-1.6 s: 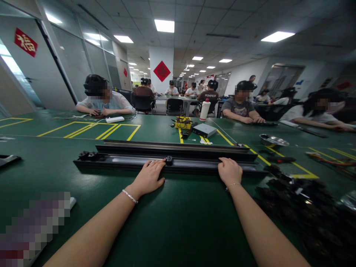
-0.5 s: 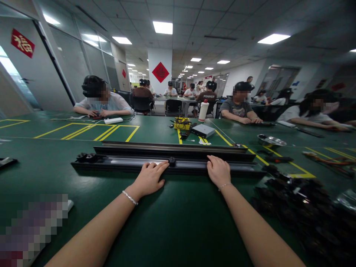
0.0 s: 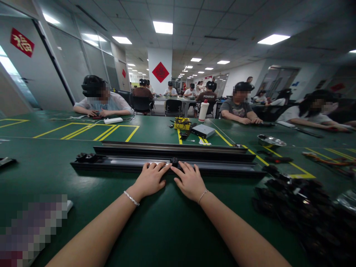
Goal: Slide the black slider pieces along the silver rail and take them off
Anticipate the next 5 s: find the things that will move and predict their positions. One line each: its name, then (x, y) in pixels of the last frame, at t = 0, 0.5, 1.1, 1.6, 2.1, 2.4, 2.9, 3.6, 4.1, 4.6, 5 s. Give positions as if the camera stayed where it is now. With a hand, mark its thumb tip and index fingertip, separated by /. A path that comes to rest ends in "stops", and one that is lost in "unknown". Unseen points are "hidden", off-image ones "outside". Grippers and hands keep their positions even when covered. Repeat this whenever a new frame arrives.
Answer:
black wheeled slider: (175, 162) (175, 162) (177, 161) (180, 161) (181, 161) (181, 161) (183, 162) (186, 162) (188, 162) (192, 162) (193, 162)
right hand: (175, 178)/(171, 168) (177, 177)/(170, 166) (179, 177)/(172, 165) (180, 176)/(176, 165) (180, 176)/(175, 163) (180, 176)/(176, 163) (182, 176)/(178, 163) (186, 174)/(181, 163) (188, 173)/(182, 164) (192, 173)/(187, 164) (193, 173)/(187, 164)

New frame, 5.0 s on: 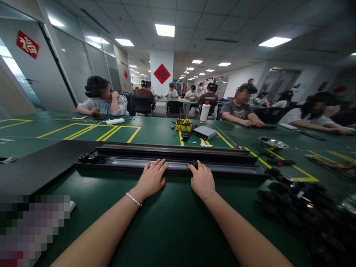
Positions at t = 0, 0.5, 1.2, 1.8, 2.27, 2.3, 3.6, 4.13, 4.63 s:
black wheeled slider: (195, 164) (198, 164) (203, 164) (203, 164) (208, 164) (208, 164) (220, 164) (224, 164) (228, 166)
right hand: (194, 175)/(189, 166) (198, 175)/(192, 167) (199, 174)/(197, 168) (200, 165)/(202, 158) (205, 165)/(208, 158) (205, 165)/(208, 158) (219, 166)/(220, 157) (220, 166)/(225, 158) (221, 166)/(227, 163)

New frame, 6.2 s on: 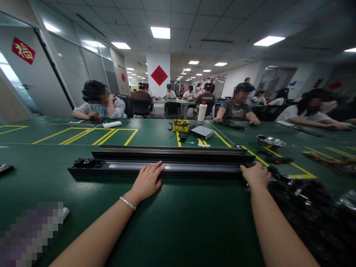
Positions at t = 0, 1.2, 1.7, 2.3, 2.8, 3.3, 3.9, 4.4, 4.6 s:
black wheeled slider: (249, 167) hidden hidden hidden (270, 170) stops
left hand: (159, 180)/(165, 169) (159, 180)/(164, 169) (159, 180)/(164, 169) (159, 180)/(164, 170) (159, 180)/(164, 170) (133, 160)/(130, 153) (108, 163)/(99, 161) (109, 163)/(102, 160) (110, 163)/(103, 159)
right hand: (242, 165)/(254, 162) (248, 165)/(255, 164) (253, 166)/(260, 169) (257, 166)/(265, 169) (273, 176)/(278, 177) (232, 157)/(233, 153) (205, 166)/(202, 161) stops

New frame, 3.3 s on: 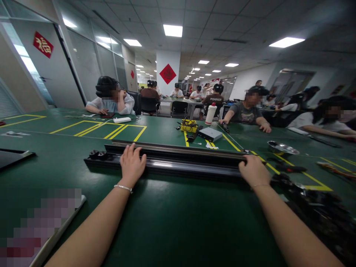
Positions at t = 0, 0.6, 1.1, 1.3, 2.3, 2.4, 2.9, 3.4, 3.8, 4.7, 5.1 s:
black wheeled slider: (102, 155) (103, 157) (106, 157) (109, 157) (121, 157) (124, 157) (127, 158) (129, 158) (132, 159) (141, 160) (142, 161)
left hand: (144, 156)/(141, 149) (120, 158)/(111, 155) (121, 157)/(114, 154) (122, 157)/(115, 153) (119, 155)/(120, 153) (118, 155)/(119, 153) (118, 153)/(118, 158) (119, 153)/(121, 160) (123, 153)/(126, 162) (131, 153)/(135, 161) (133, 153)/(135, 161)
right hand: (243, 161)/(243, 157) (214, 168)/(210, 163) stops

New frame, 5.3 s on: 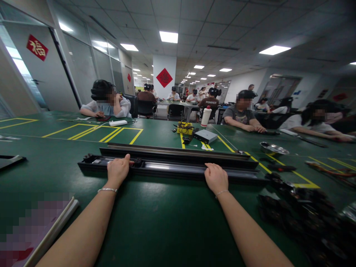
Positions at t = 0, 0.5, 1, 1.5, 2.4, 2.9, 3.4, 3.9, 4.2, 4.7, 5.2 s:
black wheeled slider: (138, 163) (139, 163) (143, 163) (146, 163) (154, 163) (157, 164) (161, 164) (163, 165) (167, 165) (172, 165) (173, 165)
left hand: (129, 156)/(131, 164) (131, 156)/(133, 164) (136, 156)/(138, 164) (139, 157)/(141, 163) (147, 161)/(150, 165) (150, 162)/(152, 165) (156, 166)/(158, 166) (158, 169)/(160, 166) (161, 173)/(163, 166) (166, 180)/(169, 167) (166, 182)/(169, 167)
right hand: (209, 169)/(205, 165) (209, 169)/(205, 165) (209, 169)/(205, 164) (209, 169)/(205, 164) (209, 169)/(205, 164) (209, 169)/(205, 164) (209, 169)/(205, 165) (209, 169)/(205, 164) (209, 169)/(205, 164) (181, 178)/(177, 170) (182, 179)/(176, 171)

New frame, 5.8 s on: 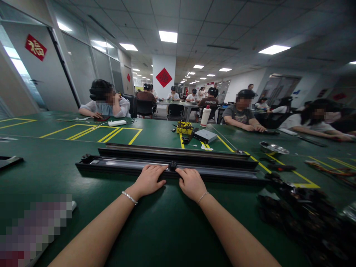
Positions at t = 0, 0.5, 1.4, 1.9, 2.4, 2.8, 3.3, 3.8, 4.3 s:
black wheeled slider: (173, 165) (174, 166) (178, 166) (183, 168) (187, 168) (187, 168) (191, 167) (196, 167) (200, 168)
right hand: (181, 179)/(176, 171) (182, 179)/(177, 171) (180, 180)/(173, 167) (184, 179)/(178, 168) (187, 179)/(182, 168) (188, 178)/(181, 168) (191, 178)/(185, 168) (195, 178)/(189, 168) (199, 177)/(194, 168)

